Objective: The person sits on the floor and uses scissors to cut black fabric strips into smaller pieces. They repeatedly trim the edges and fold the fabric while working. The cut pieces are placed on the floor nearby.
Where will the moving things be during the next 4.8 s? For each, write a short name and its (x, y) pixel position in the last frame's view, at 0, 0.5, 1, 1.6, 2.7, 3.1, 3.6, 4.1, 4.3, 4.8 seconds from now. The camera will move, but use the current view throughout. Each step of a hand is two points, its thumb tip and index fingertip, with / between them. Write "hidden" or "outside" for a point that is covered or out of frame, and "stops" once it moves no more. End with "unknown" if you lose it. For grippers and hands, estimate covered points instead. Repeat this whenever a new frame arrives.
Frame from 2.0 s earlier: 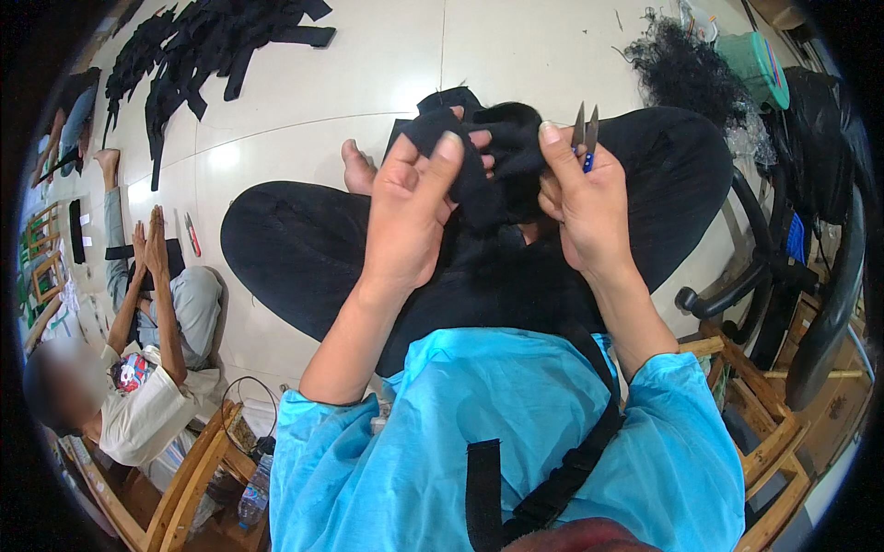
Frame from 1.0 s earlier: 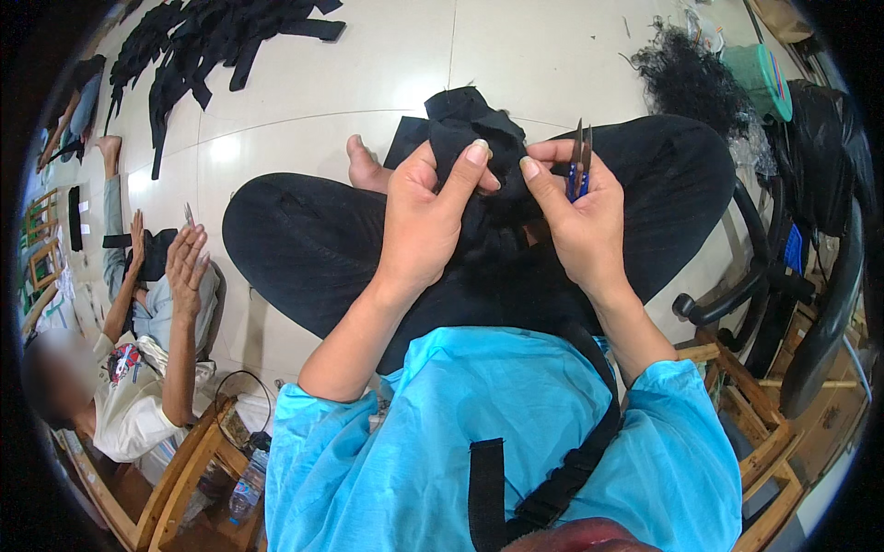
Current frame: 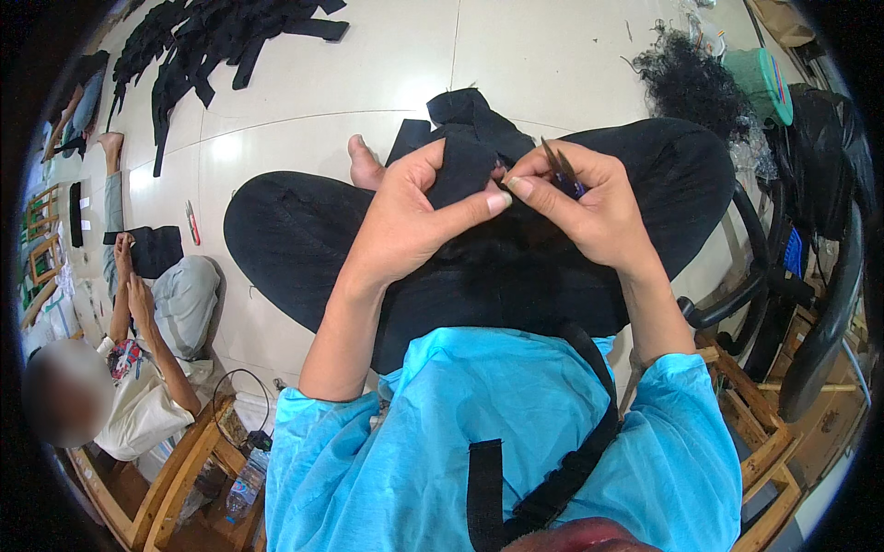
blue-handled thread snips: (564, 171) (551, 167) (550, 169) (537, 168) (540, 177) (540, 178) (570, 152) (586, 148) (551, 178) (551, 139)
black fabric strip: (472, 168) (464, 162) (461, 162) (462, 164) (459, 161) (461, 163) (466, 165) (464, 161) (455, 149) (470, 152)
left hand: (505, 201)/(492, 173) (494, 182)/(482, 156) (494, 186)/(475, 158) (492, 187)/(476, 158) (491, 208)/(473, 150) (489, 210)/(472, 145) (497, 218)/(480, 159) (501, 196)/(484, 158) (475, 159)/(467, 142) (489, 172)/(496, 142)
right hand: (518, 186)/(514, 180) (511, 188)/(503, 185) (516, 175)/(513, 185) (511, 180)/(504, 187) (511, 194)/(506, 188) (512, 193)/(508, 194) (548, 157)/(539, 158) (533, 162)/(532, 139) (505, 202)/(506, 191) (502, 139)/(499, 152)

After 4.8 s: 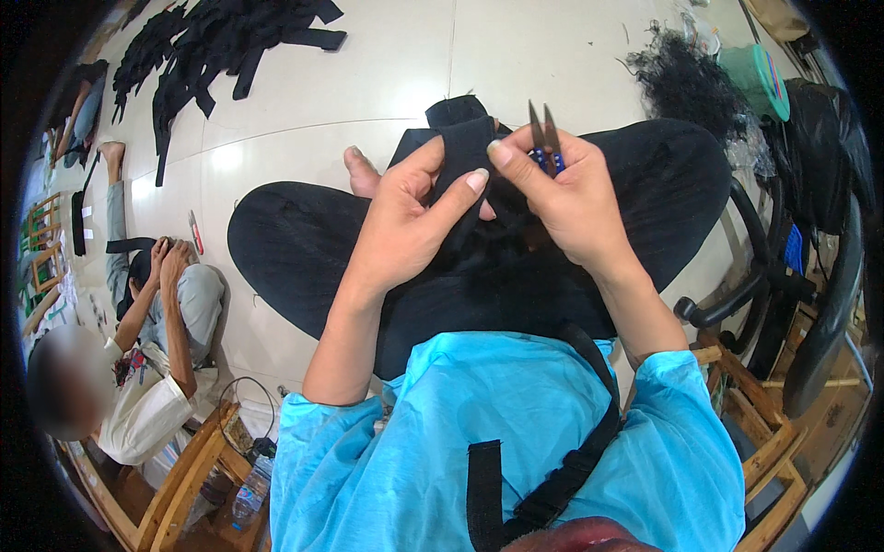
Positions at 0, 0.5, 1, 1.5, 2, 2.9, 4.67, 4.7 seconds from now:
blue-handled thread snips: (546, 145) (530, 152) (525, 147) (556, 140) (527, 197) hidden (549, 105) (557, 98)
black fabric strip: (467, 160) (459, 156) (454, 153) (449, 156) (452, 172) (459, 172) (456, 166) (462, 161)
left hand: (485, 179)/(493, 149) (464, 151)/(482, 135) (459, 157)/(475, 126) (471, 160)/(468, 123) (452, 143)/(462, 115) (466, 150)/(477, 120) (458, 192)/(457, 170) (465, 205)/(457, 176)
right hand: (497, 146)/(495, 160) (487, 162)/(475, 154) (485, 151)/(471, 157) (510, 141)/(503, 152) (543, 160)/(507, 178) (527, 154)/(515, 166) (502, 119)/(501, 118) (508, 108)/(505, 106)

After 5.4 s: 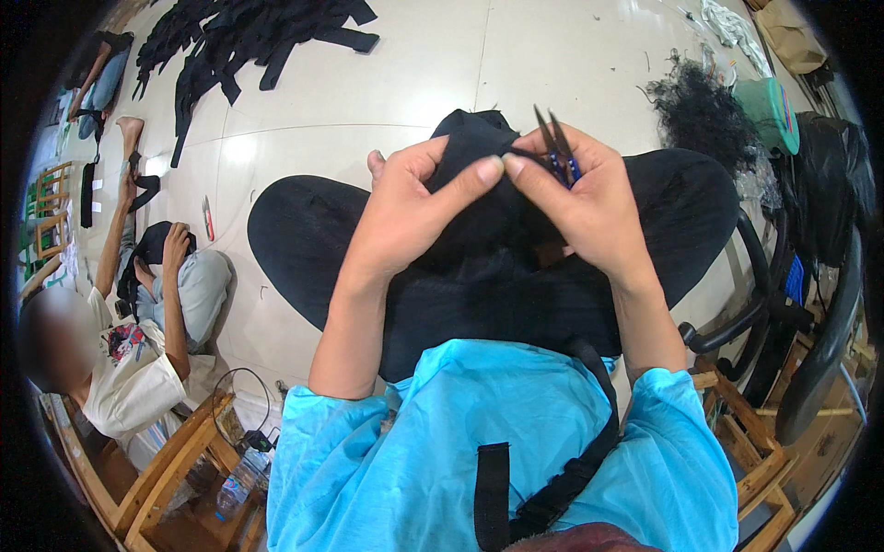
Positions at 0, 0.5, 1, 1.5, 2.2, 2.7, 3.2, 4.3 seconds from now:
blue-handled thread snips: (559, 152) (547, 156) (552, 157) (570, 142) (533, 205) (533, 206) (538, 212) (557, 185)
black fabric strip: (486, 186) (487, 184) (488, 184) (509, 188) (490, 168) (488, 163) (493, 164) (479, 173)
left hand: (491, 161)/(495, 171) (475, 148)/(474, 169) (491, 152)/(496, 160) (507, 156)/(515, 171) (483, 151)/(507, 171) (500, 169)/(511, 171) (511, 177)/(522, 173) (446, 120)/(456, 127)
right hand: (512, 161)/(513, 155) (518, 163)/(513, 168) (524, 158)/(517, 156) (549, 157)/(542, 147) (552, 165)/(507, 208) (553, 166)/(511, 205) (549, 171)/(527, 211) (527, 186)/(531, 187)

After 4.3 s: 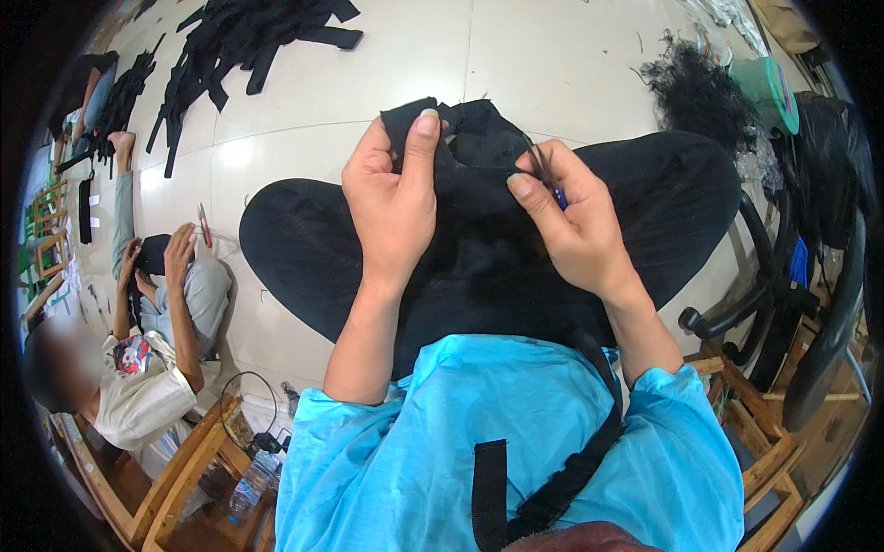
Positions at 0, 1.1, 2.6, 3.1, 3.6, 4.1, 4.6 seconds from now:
blue-handled thread snips: (548, 177) (556, 166) (574, 175) (580, 183) (593, 153) (581, 132) (625, 114)
black fabric strip: (467, 168) (483, 182) (486, 178) (489, 178) (490, 182) (489, 181) (480, 196)
left hand: (429, 116)/(441, 122) (494, 174)/(457, 189) (506, 192)/(505, 185) (505, 189)/(500, 184) (515, 210)/(505, 198) (509, 205)/(490, 183) (474, 251)/(480, 229)
right hand: (517, 180)/(522, 180) (518, 186)/(513, 184) (526, 185)/(525, 181) (534, 188)/(535, 181) (553, 153)/(551, 156) (538, 136)/(533, 144) (593, 95)/(581, 101)

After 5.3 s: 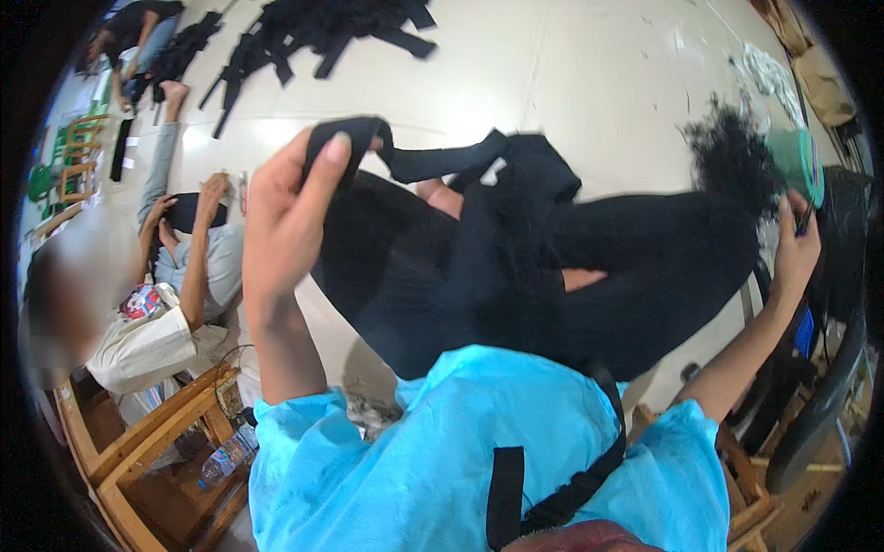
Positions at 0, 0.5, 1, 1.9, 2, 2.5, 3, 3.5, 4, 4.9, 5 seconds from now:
blue-handled thread snips: (800, 221) (774, 273) (755, 292) (703, 66) (713, 60) (658, 49) (633, 75) (630, 68) (646, 62) (597, 80) (583, 79)
black fabric strip: (387, 149) outside hidden hidden hidden hidden hidden hidden hidden hidden hidden
black fabric piece: (525, 186) (525, 186) (525, 186) (595, 88) (598, 100) (567, 76) (556, 86) (563, 134) (541, 125) (526, 121) (519, 120)
right hand: (786, 202)/(791, 195) (770, 255)/(774, 256) (752, 275)/(754, 274) (655, 31)/(645, 28) (664, 27)/(658, 19) (592, 69)/(590, 24) (574, 73)/(578, 41) (606, 83)/(574, 68) (593, 53)/(587, 64) (608, 36)/(555, 69) (601, 38)/(548, 72)

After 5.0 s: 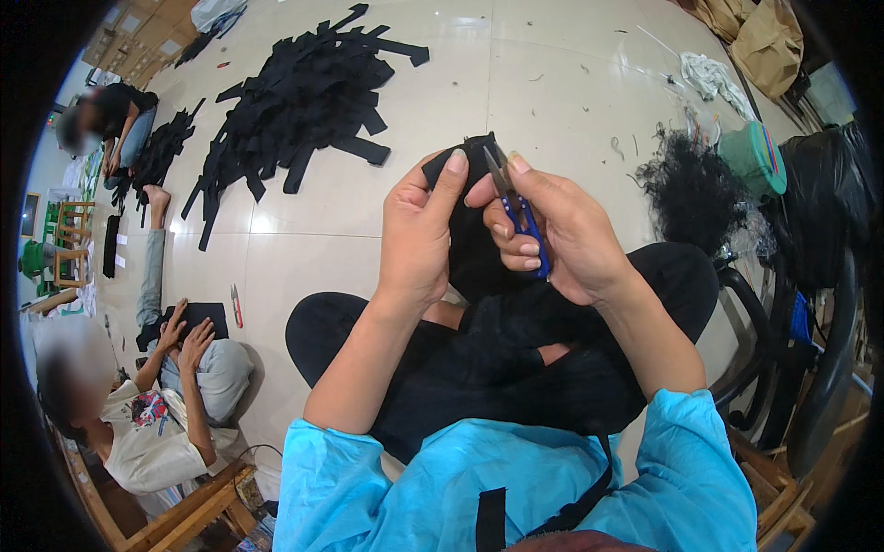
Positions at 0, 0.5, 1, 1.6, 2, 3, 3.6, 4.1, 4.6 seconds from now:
blue-handled thread snips: (512, 203) (512, 206) (516, 206) (519, 204) (525, 203) (544, 161) (526, 188) (511, 210) (516, 209)
black fabric piece: (475, 218) (472, 222) (471, 223) (479, 228) (485, 232) (492, 229) (508, 208) (474, 205) (479, 214)
left hand: (457, 154)/(478, 156) (460, 158)/(485, 162) (458, 154)/(482, 157) (477, 165)/(490, 162) (485, 175)/(492, 168) (479, 163)/(483, 168) (492, 172)/(504, 172) (451, 150)/(473, 163) (460, 154)/(483, 168)
right hand: (524, 155)/(480, 203) (523, 157)/(481, 205) (523, 158)/(484, 206) (525, 152)/(491, 199) (527, 157)/(507, 203) (504, 169)/(504, 164) (591, 103)/(583, 99) (509, 172)/(484, 207) (506, 171)/(488, 207)

